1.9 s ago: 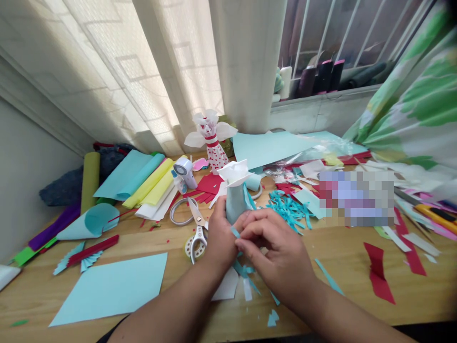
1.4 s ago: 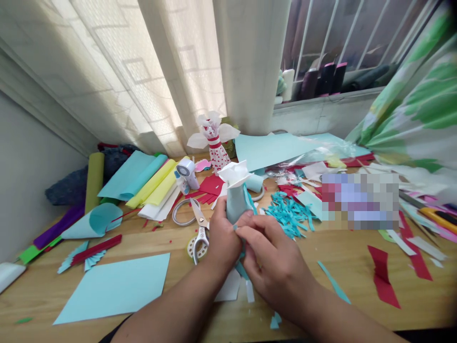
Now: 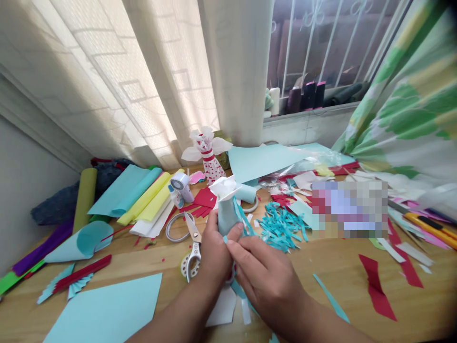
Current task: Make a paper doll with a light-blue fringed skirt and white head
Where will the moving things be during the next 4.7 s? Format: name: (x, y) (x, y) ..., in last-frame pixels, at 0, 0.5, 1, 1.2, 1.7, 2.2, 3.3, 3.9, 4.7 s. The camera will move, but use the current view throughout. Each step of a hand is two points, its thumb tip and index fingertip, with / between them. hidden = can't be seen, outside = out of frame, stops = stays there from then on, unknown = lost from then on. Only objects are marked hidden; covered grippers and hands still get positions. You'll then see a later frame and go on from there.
light-blue paper cone doll with white head: (228, 212) (244, 222) (248, 225) (247, 225) (246, 225) (246, 226) (244, 220) stops
narrow light-blue paper strip: (230, 250) (262, 217) (260, 218) (259, 217) (258, 217) (257, 217) (259, 219) (265, 238) (276, 249)
left hand: (241, 221)/(232, 213) (261, 235)/(249, 216) (264, 239)/(252, 222) (261, 240)/(253, 223) (262, 240)/(251, 222) (261, 241)/(252, 224) (260, 236)/(246, 216) stops
right hand: (238, 257)/(225, 244) (273, 222)/(266, 213) (268, 224)/(260, 219) (266, 227)/(258, 222) (265, 231)/(256, 222) (264, 228)/(257, 222) (262, 228)/(252, 209) (259, 225)/(252, 215) (269, 220)/(265, 214)

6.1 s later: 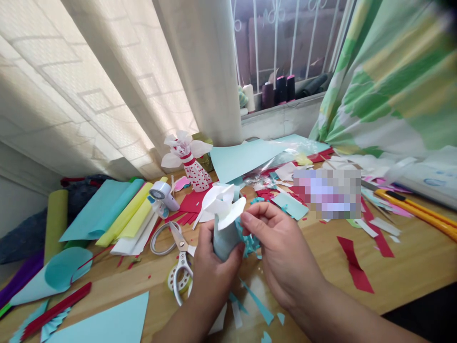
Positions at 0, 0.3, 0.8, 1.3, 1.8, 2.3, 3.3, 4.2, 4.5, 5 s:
light-blue paper cone doll with white head: (227, 229) (228, 229) (228, 230) (227, 230) (227, 230) (228, 230) (224, 229) (202, 207) stops
long tapered light-blue paper offcut: hidden hidden hidden hidden hidden hidden hidden (334, 322) (319, 306) (319, 306)
left hand: (241, 239)/(227, 228) (241, 241)/(226, 226) (240, 241)/(226, 227) (242, 240)/(227, 228) (241, 240)/(227, 227) (241, 241)/(227, 227) (239, 237)/(224, 227) (223, 228)/(209, 212) stops
right hand: (242, 213)/(248, 215) (242, 212)/(248, 216) (239, 215)/(244, 218) (240, 214)/(248, 216) (241, 211)/(249, 215) (239, 216)/(246, 216) (231, 226)/(242, 225) (282, 266)/(274, 271) (315, 259)/(321, 267) (270, 250)/(264, 242)

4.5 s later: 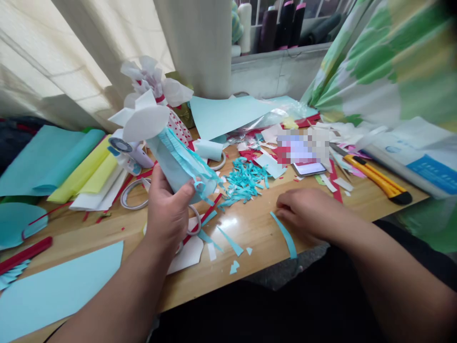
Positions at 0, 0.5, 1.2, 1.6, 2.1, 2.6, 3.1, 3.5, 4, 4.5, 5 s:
light-blue paper cone doll with white head: (171, 154) (172, 158) (179, 162) (182, 163) (185, 164) (187, 174) (219, 196) (224, 197) (214, 189) (204, 178) (208, 181)
narrow light-blue paper strip: hidden hidden (255, 178) (257, 171) (265, 161) (237, 163) (239, 184) (252, 170) (282, 133) (224, 182) (226, 191)
curly light-blue paper strip: hidden hidden (254, 208) (261, 226) stops
left hand: (199, 179)/(182, 160) (198, 177)/(183, 160) (198, 179)/(184, 161) (200, 179)/(187, 161) (203, 182)/(188, 163) (201, 197)/(197, 181) (223, 231)/(226, 187) (226, 227)/(227, 186) (222, 205)/(215, 172) (221, 196)/(208, 173) (220, 197)/(207, 176)
right hand: (283, 209)/(286, 215) (245, 203)/(241, 196) (252, 164)/(246, 149) (260, 165)/(257, 158) (248, 160)/(251, 165) (237, 159)/(227, 170) (229, 162)/(223, 170) (248, 146)/(248, 154) (269, 128)/(258, 133) (220, 169)/(219, 196) (221, 168)/(218, 191)

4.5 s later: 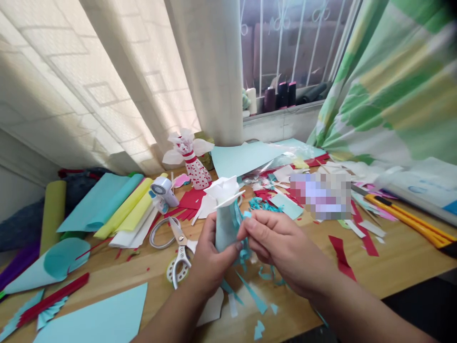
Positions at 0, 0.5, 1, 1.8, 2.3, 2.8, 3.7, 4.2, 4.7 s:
light-blue paper cone doll with white head: (228, 221) (231, 224) (228, 223) (227, 221) (228, 222) (227, 222) (201, 208) stops
narrow light-blue paper strip: (246, 229) (248, 237) (244, 236) hidden hidden (262, 273) (240, 239) (223, 230) (211, 223)
left hand: (243, 239)/(230, 216) (241, 240)/(229, 218) (240, 236)/(223, 214) (241, 235)/(221, 215) (240, 236)/(222, 217) (239, 237)/(223, 217) (226, 218)/(202, 207) unknown
right hand: (243, 217)/(243, 241) (243, 216)/(242, 236) (244, 211)/(242, 234) (243, 210)/(238, 231) (245, 209)/(240, 235) (243, 209)/(243, 235) (252, 261)/(263, 273) (282, 204)/(283, 196) (294, 191)/(288, 184)

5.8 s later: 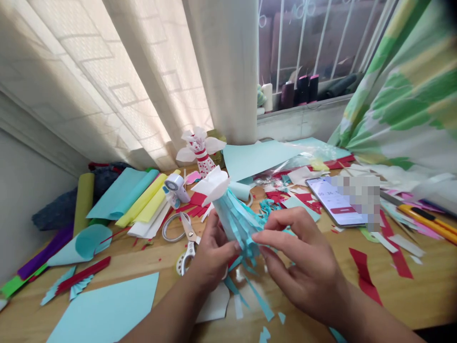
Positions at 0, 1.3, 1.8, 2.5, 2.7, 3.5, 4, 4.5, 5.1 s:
light-blue paper cone doll with white head: (232, 214) (231, 215) (218, 212) (227, 214) (236, 212) (256, 207) (230, 240) (210, 224) (219, 217)
left hand: (246, 243)/(231, 210) (243, 234)/(227, 210) (237, 232)/(219, 216) (235, 235)/(225, 207) (233, 238)/(231, 205) (221, 234)/(220, 199) (225, 285)/(242, 223) (227, 230)/(230, 210) (238, 229)/(235, 209)
right hand: (269, 248)/(256, 240) (260, 236)/(258, 237) (266, 220)/(264, 236) (266, 242)/(256, 237) (272, 235)/(268, 235) (262, 228)/(276, 230) (241, 252)/(257, 252) (276, 233)/(273, 224) (302, 264)/(295, 274)

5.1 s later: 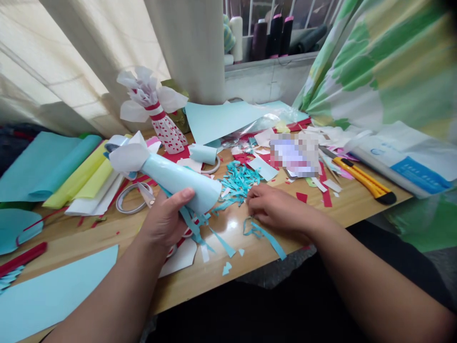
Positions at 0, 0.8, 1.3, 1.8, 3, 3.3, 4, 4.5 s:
light-blue paper cone doll with white head: (175, 178) (190, 198) (198, 205) (195, 199) (183, 185) (186, 184) (192, 181) (198, 181)
curly light-blue paper strip: (251, 227) (236, 191) (230, 204) (227, 190) (217, 164) (312, 134) (195, 202) (196, 218)
left hand: (196, 187)/(195, 169) (199, 227)/(218, 187) (203, 240)/(218, 199) (204, 230)/(215, 197) (201, 207)/(199, 171) (204, 207)/(206, 175) (211, 196)/(202, 195) (209, 198)/(202, 191)
right hand: (259, 211)/(253, 219) (246, 181)/(243, 184) (237, 176)/(240, 174) (239, 168)/(244, 164) (234, 163)/(235, 170) (280, 163)/(287, 159) (192, 187)/(198, 206) (192, 187)/(194, 202)

